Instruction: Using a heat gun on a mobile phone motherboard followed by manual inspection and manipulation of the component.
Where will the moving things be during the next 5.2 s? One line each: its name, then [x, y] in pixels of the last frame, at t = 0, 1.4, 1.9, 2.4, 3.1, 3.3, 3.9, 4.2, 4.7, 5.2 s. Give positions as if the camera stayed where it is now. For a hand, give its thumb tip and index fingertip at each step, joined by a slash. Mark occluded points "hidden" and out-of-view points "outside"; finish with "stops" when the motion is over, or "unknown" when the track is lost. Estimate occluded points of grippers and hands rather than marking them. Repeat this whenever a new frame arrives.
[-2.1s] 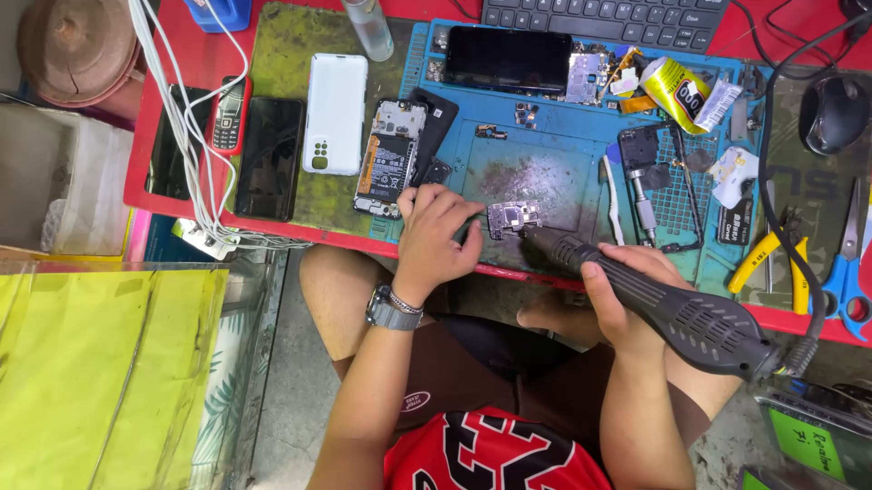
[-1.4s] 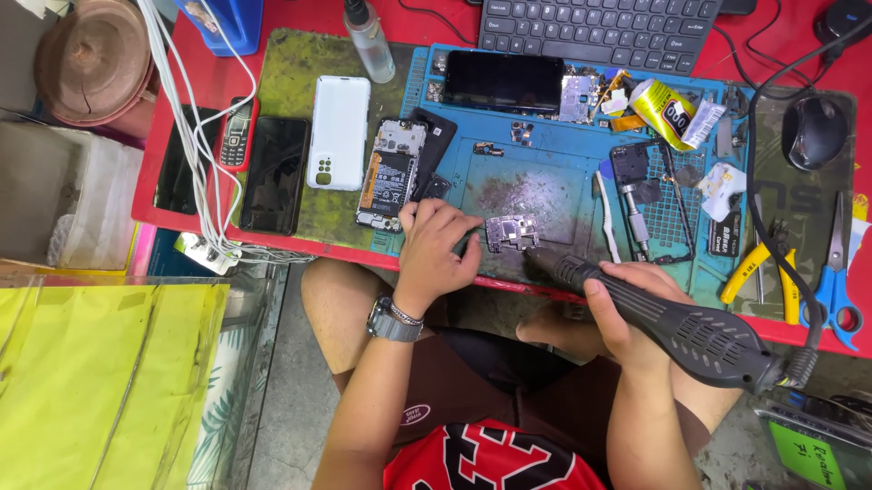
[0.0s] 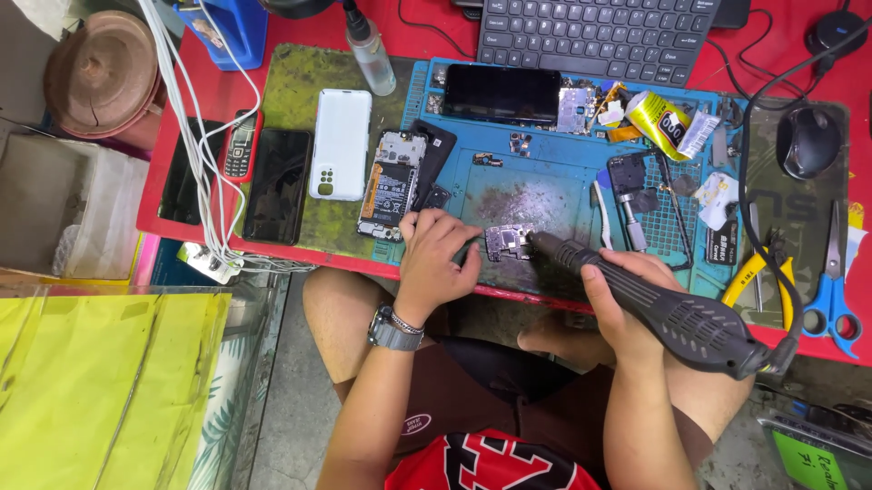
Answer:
black heat gun: [657, 308] [649, 314] [648, 314] [649, 315] [648, 316] [657, 319] [640, 321] [628, 317] [619, 308] [623, 308]
left hand: [476, 244]/[481, 234] [476, 243]/[481, 232] [476, 244]/[481, 233] [476, 243]/[481, 233] [476, 244]/[481, 234] [476, 244]/[480, 234] [486, 251]/[485, 226] [492, 257]/[487, 225] [488, 251]/[483, 232] [480, 239]/[483, 234]
right hand: [587, 266]/[605, 256] [577, 272]/[595, 262] [578, 274]/[596, 264] [577, 274]/[597, 262] [575, 274]/[594, 265] [586, 277]/[603, 268] [564, 279]/[588, 267] [555, 278]/[578, 268] [544, 271]/[566, 257] [548, 270]/[568, 258]

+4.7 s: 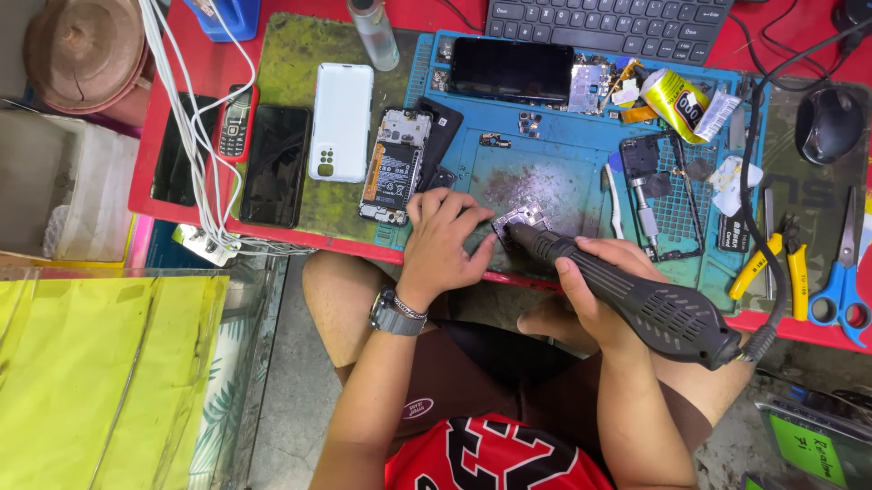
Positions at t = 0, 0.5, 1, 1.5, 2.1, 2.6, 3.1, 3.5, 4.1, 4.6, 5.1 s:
black heat gun: [632, 298] [636, 297] [658, 312] [661, 314] [652, 310] [658, 309] [706, 326] [716, 311] [687, 342] [694, 338] [687, 336]
left hand: [496, 237]/[490, 217] [488, 224]/[490, 219] [488, 223]/[498, 214] [480, 226]/[497, 221] [486, 223]/[482, 222] [489, 222]/[487, 212] [515, 258]/[503, 225] [516, 251]/[513, 240] [510, 260]/[507, 225] [507, 253]/[506, 210] [509, 255]/[507, 215]
right hand: [555, 258]/[578, 245] [559, 258]/[580, 246] [575, 267]/[597, 256] [577, 271]/[600, 260] [574, 270]/[595, 260] [585, 268]/[606, 258] [643, 277]/[661, 262] [659, 270]/[675, 251] [614, 300]/[636, 280] [662, 316]/[683, 300] [658, 313]/[676, 299]

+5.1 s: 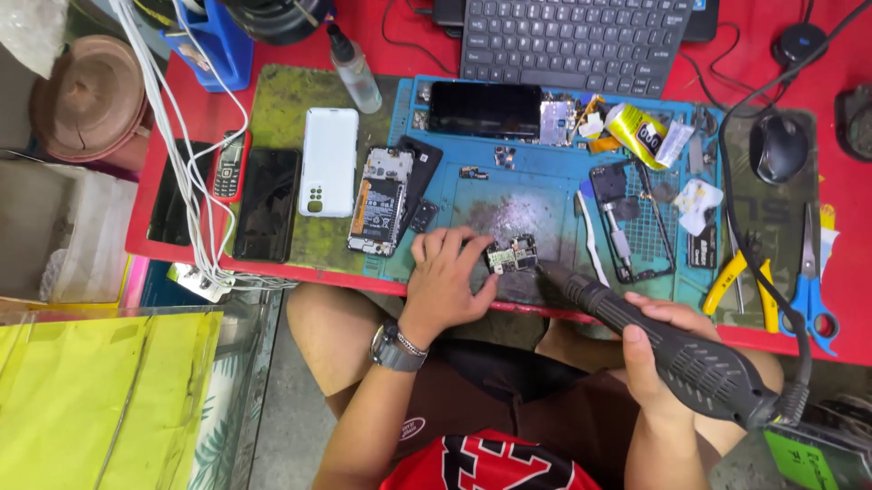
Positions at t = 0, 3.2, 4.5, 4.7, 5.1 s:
phone motherboard: [511, 253] [512, 243] [509, 228] [514, 232] [519, 235]
white and purple toothbrush: [591, 248] [591, 248] [604, 232] [645, 231] [684, 244]
left hand: [493, 278]/[488, 240] [506, 265]/[491, 234] [490, 250]/[486, 217] [492, 253]/[489, 219] [496, 254]/[493, 223]
right hand: [632, 327]/[649, 313] outside [612, 263]/[613, 256] [650, 262]/[652, 255] [685, 271]/[691, 259]

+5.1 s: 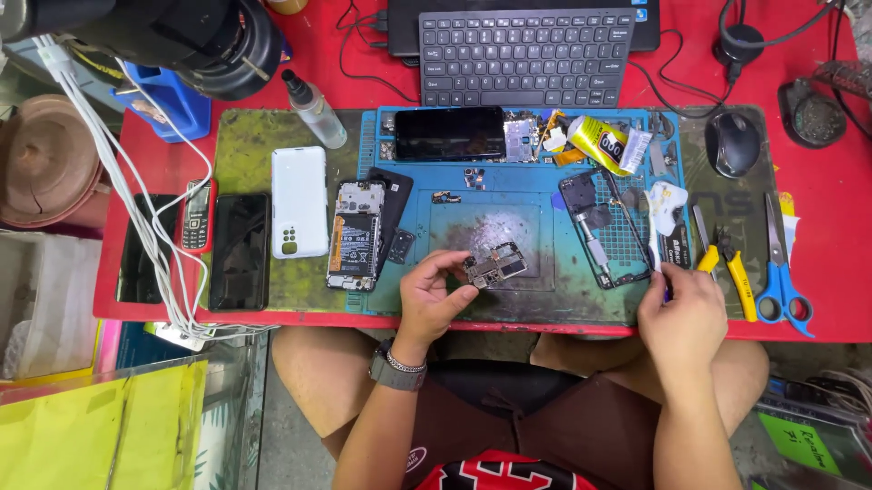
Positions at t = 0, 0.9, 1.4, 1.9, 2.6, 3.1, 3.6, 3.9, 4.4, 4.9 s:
white and purple toothbrush: [655, 252] [649, 239] [636, 243] [642, 242] [645, 244] [637, 247] [639, 248] [648, 246] [572, 263] [589, 260]
left hand: [474, 286]/[468, 255] [496, 285]/[486, 253] [492, 282]/[487, 246] [496, 288]/[489, 249] stops
right hand: [660, 278]/[665, 265] [658, 266]/[658, 249] [649, 276]/[649, 255] [642, 270]/[651, 253] [645, 270]/[653, 258] [640, 266]/[647, 258] [639, 268]/[647, 254] [647, 269]/[654, 255] [573, 283]/[579, 276] [596, 280]/[602, 269]

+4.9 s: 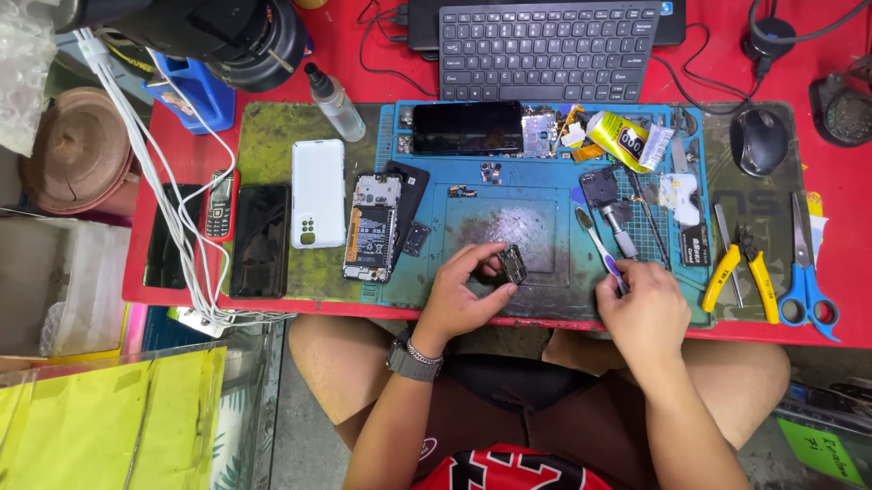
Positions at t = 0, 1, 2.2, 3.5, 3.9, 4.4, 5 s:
phone motherboard: [511, 264] [514, 266] [511, 265] [516, 263] [512, 257] [508, 246] [510, 250]
white and purple toothbrush: [606, 259] [596, 281] [596, 281] [680, 247] stops
small blue pry pick: [576, 195] [589, 184] [573, 138] [562, 162] stops
left hand: [514, 286]/[504, 247] [516, 285]/[504, 245] [513, 284]/[503, 245] [515, 284]/[505, 244] [503, 280]/[493, 237] [492, 269]/[480, 226] [492, 272]/[482, 229]
right hand: [612, 279]/[619, 269] [583, 203]/[580, 189] [587, 130]/[580, 133] [673, 272]/[684, 269] [608, 275]/[617, 254] [533, 269]/[535, 226] [536, 268]/[537, 233]

